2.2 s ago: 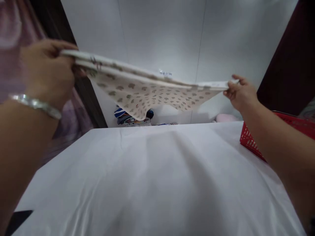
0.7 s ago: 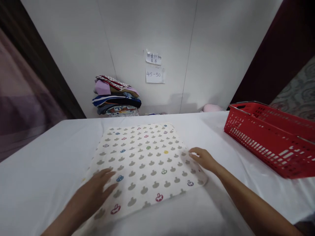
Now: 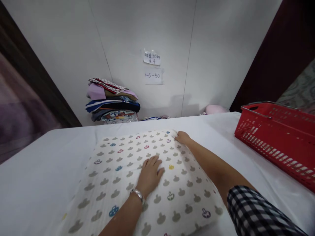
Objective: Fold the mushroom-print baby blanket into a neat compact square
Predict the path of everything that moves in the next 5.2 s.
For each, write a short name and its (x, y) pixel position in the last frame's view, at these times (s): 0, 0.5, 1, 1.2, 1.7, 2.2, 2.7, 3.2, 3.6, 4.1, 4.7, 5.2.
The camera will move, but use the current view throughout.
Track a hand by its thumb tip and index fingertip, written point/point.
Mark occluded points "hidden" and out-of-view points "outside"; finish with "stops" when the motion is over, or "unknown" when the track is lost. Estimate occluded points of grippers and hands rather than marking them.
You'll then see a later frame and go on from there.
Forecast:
right hand: (175, 138)/(177, 137) (174, 136)/(174, 133) (176, 134)/(176, 132) (175, 134)/(175, 132) (174, 133)/(174, 134) (177, 132)/(176, 130) (176, 131)/(176, 129) (174, 130)/(175, 130) (173, 129)/(175, 130) (173, 128)/(175, 130) (155, 139)/(156, 133) (167, 135)/(166, 132)

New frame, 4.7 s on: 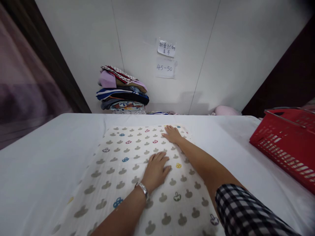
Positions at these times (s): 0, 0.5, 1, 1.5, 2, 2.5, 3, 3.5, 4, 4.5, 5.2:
left hand: (169, 167)/(170, 160) (169, 166)/(170, 159) (169, 166)/(170, 159) (170, 166)/(170, 159) (167, 164)/(169, 158) (169, 166)/(169, 158) (169, 166)/(171, 158) (170, 165)/(170, 158) (170, 170)/(169, 161) outside/(191, 215) outside/(192, 219)
right hand: (162, 134)/(163, 129) (175, 132)/(174, 129) (196, 139)/(195, 139) (191, 141)/(194, 140) (194, 138)/(195, 140) (192, 139)/(195, 141) (195, 139)/(196, 141) (197, 149)/(201, 152) (200, 152)/(202, 153) (210, 172)/(211, 173) (220, 186)/(220, 186)

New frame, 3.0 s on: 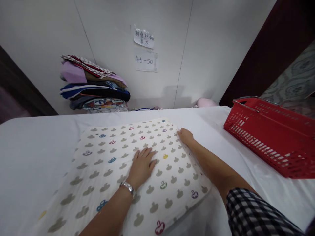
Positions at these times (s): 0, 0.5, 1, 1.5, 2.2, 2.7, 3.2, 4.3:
left hand: (155, 160)/(156, 153) (155, 159)/(156, 153) (155, 164)/(155, 156) (178, 221)/(176, 199) (178, 224)/(177, 203) (175, 220)/(176, 202) (175, 221)/(176, 202) (174, 215)/(175, 198)
right hand: (178, 132)/(180, 133) (180, 141)/(184, 143) (183, 143)/(185, 143) (192, 160)/(193, 160) (200, 169)/(200, 169) (202, 170)/(200, 171) (201, 170)/(201, 172) (201, 169)/(200, 170)

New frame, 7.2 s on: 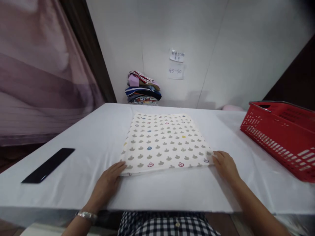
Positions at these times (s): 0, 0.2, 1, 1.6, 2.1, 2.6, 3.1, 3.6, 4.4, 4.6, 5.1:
left hand: (117, 176)/(126, 166) (119, 178)/(125, 167) (114, 177)/(115, 173) (123, 145)/(124, 146) (130, 135)/(128, 134) (134, 119)/(132, 121) (136, 115)/(133, 118) (135, 115)/(133, 114) (142, 115)/(138, 112) (143, 116)/(139, 116) (143, 117)/(139, 117)
right hand: (213, 156)/(212, 153) (199, 160)/(197, 157) (172, 169)/(168, 166) (172, 151)/(168, 153) (176, 142)/(175, 138) (176, 144)/(174, 139) (177, 145)/(175, 139) (177, 144)/(174, 139) (168, 122)/(169, 117) (172, 118)/(174, 115) (178, 116)/(181, 114)

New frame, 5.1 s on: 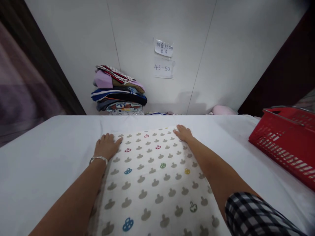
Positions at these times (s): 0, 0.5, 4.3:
white mushroom-print baby blanket: (153, 179) (153, 179) (161, 170)
left hand: (121, 140)/(114, 138) (121, 139)/(115, 138) (112, 162)/(100, 155)
right hand: (174, 131)/(176, 127) (166, 133)/(167, 128) (238, 168)/(248, 161)

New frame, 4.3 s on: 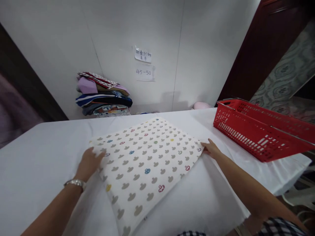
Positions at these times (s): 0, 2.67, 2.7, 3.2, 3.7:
white mushroom-print baby blanket: (146, 153) (145, 163) stops
left hand: (106, 150)/(94, 148) (102, 200)/(102, 186) stops
right hand: (201, 143)/(209, 139) (184, 142)/(184, 142) (184, 142)/(184, 142) (183, 140)/(184, 141) (183, 139)/(183, 138)

